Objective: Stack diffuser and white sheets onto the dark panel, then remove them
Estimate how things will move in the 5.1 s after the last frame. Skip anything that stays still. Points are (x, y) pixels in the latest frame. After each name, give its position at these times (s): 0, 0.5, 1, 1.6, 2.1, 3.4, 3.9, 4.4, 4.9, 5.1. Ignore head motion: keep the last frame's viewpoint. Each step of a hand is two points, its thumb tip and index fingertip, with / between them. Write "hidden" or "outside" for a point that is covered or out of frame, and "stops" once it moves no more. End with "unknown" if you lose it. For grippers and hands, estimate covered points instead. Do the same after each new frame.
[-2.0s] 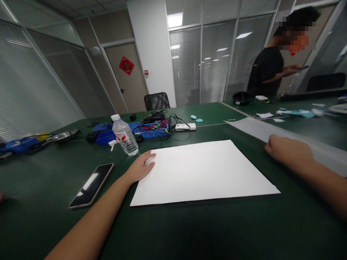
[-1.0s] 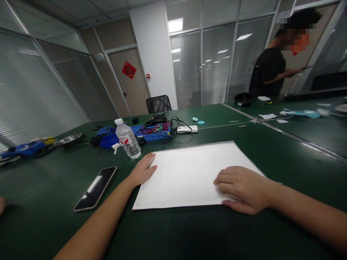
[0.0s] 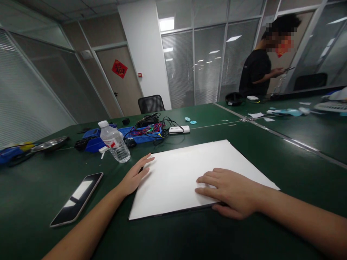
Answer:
dark glossy panel: hidden hidden hidden (209, 194) (209, 187) hidden hidden (242, 153) (191, 172) (194, 168)
white sheet: (196, 176) (200, 178) (201, 177) (201, 173) (201, 168) hidden hidden (292, 145) stops
translucent diffuser sheet: (196, 176) (200, 178) (201, 177) (201, 173) (201, 168) hidden hidden hidden hidden hidden
left hand: (150, 168)/(154, 159) (153, 172)/(156, 163) (155, 172)/(155, 161) (147, 168)/(152, 160) (151, 173)/(152, 160) (149, 171)/(153, 164) (150, 171)/(153, 164) (148, 165)/(152, 161) (152, 174)/(155, 161) (154, 174)/(156, 161)
right hand: (215, 211)/(195, 194) (211, 213)/(194, 192) (208, 212)/(199, 206) (216, 222)/(197, 208) (218, 212)/(204, 202) unknown

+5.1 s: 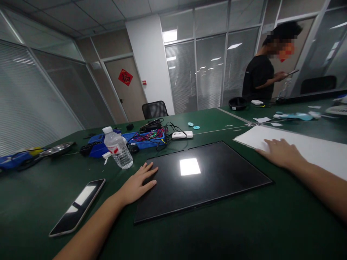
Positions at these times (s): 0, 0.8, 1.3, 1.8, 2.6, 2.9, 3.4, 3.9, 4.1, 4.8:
dark glossy panel: (198, 176) (209, 192) (209, 192) (209, 192) (209, 192) (209, 192) (209, 192) hidden hidden hidden
white sheet: (298, 152) (298, 152) (298, 152) (298, 152) (298, 152) (298, 152) (298, 152) (298, 152) (298, 152) (316, 153)
translucent diffuser sheet: hidden (294, 158) (296, 157) (274, 162) (219, 180) (207, 185) (205, 184) (203, 182) (204, 182) (169, 194)
left hand: (156, 182)/(159, 168) outside/(191, 247) unknown
right hand: (257, 146)/(262, 141) (262, 150)/(261, 152) (264, 151)/(261, 152) (242, 156)/(247, 159) (232, 165)/(231, 165) (230, 170)/(226, 168) (246, 154)/(245, 152) (244, 159)/(240, 155) (242, 159)/(240, 154) (265, 147)/(268, 151)

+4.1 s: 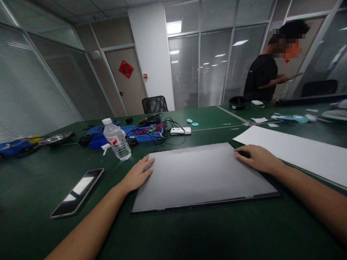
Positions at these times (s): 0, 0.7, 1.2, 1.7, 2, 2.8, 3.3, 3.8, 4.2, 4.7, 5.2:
white sheet: (297, 152) (302, 152) (264, 161) (231, 168) (224, 166) (198, 174) stops
translucent diffuser sheet: (197, 175) (164, 184) (164, 184) (164, 184) (164, 184) (164, 184) hidden hidden hidden hidden hidden
translucent diffuser sheet: hidden hidden (296, 153) (296, 153) (296, 153) (296, 153) (296, 153) (302, 155) (294, 155) (230, 165) (228, 164)
right hand: (235, 155)/(234, 151) (257, 145)/(261, 149) (220, 163)/(225, 166) (224, 161)/(223, 158) (239, 152)/(240, 152) (222, 164)/(217, 156) (230, 155)/(229, 156) (256, 148)/(261, 143) (253, 142)/(254, 145) (217, 173)/(213, 172) (235, 153)/(237, 153)

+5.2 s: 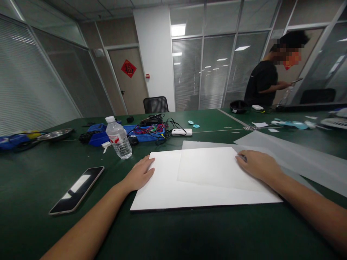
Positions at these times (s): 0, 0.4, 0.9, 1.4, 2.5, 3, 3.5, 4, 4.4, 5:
translucent diffuser sheet: (233, 166) (215, 170) (207, 173) (198, 176) (191, 178) (191, 178) (191, 178) hidden hidden hidden
translucent diffuser sheet: (301, 157) (301, 157) (301, 157) (301, 157) (299, 157) (256, 163) (234, 168) (210, 178) (205, 178) (200, 177)
right hand: (238, 156)/(239, 157) (221, 169)/(218, 167) (233, 160)/(232, 161) (225, 167)/(222, 164) (257, 149)/(257, 150) (225, 173)/(222, 173) (246, 154)/(247, 154) (228, 162)/(228, 162) (222, 167)/(219, 159) (227, 165)/(224, 163)

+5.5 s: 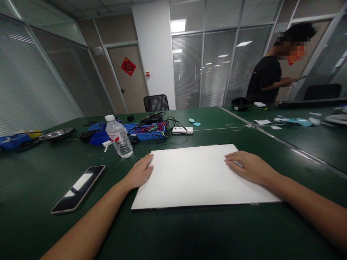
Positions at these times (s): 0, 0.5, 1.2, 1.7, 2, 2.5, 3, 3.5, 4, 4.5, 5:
dark glossy panel: hidden hidden hidden hidden hidden hidden hidden (210, 172) (210, 168) (211, 166) (208, 163)
white sheet: (201, 176) (201, 176) (201, 176) (199, 175) (199, 176) (199, 176) (203, 173) (207, 163) (207, 157) (210, 156) (204, 154)
translucent diffuser sheet: (201, 176) (200, 176) (199, 175) (199, 175) (199, 176) (199, 176) (203, 173) (207, 163) (207, 157) (210, 156) (205, 154)
left hand: (152, 166)/(153, 155) (152, 167)/(153, 156) (152, 167)/(153, 157) (152, 166)/(153, 157) (152, 166)/(153, 157) (151, 163)/(152, 156) (153, 166)/(154, 156) (152, 165)/(153, 157) (145, 160)/(151, 153) (157, 169)/(160, 159) (156, 167)/(162, 158)
right hand: (228, 164)/(224, 162) (228, 163)/(224, 161) (256, 218)/(219, 169) (255, 208)/(221, 173) (258, 211)/(221, 173) (245, 154)/(245, 152) (252, 145)/(245, 145) (252, 144)/(247, 138) (250, 149)/(251, 150) (256, 145)/(256, 147) (252, 151)/(259, 134)

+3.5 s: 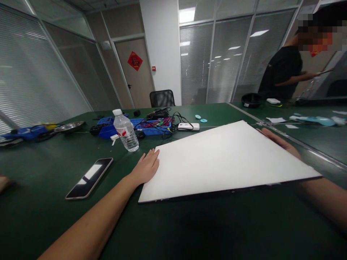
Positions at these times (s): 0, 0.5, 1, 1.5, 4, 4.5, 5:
dark glossy panel: (217, 170) (217, 166) (219, 164) (215, 161) (205, 184) (205, 178) (205, 178)
white sheet: (214, 160) (214, 155) (218, 153) (212, 152) (299, 139) stops
translucent diffuser sheet: hidden hidden hidden hidden (289, 162) (288, 157) (287, 154)
translucent diffuser sheet: (214, 160) (214, 155) (218, 153) (212, 151) hidden hidden hidden
left hand: (158, 160)/(159, 152) (151, 154)/(157, 148) (163, 164)/(166, 154) (163, 162)/(169, 154) (161, 164)/(160, 151) (159, 158)/(153, 152) (155, 154)/(154, 151)
right hand: (266, 143)/(260, 136) (263, 148)/(263, 149) (270, 145)/(269, 146) (266, 150)/(275, 132) (237, 189)/(228, 173) unknown

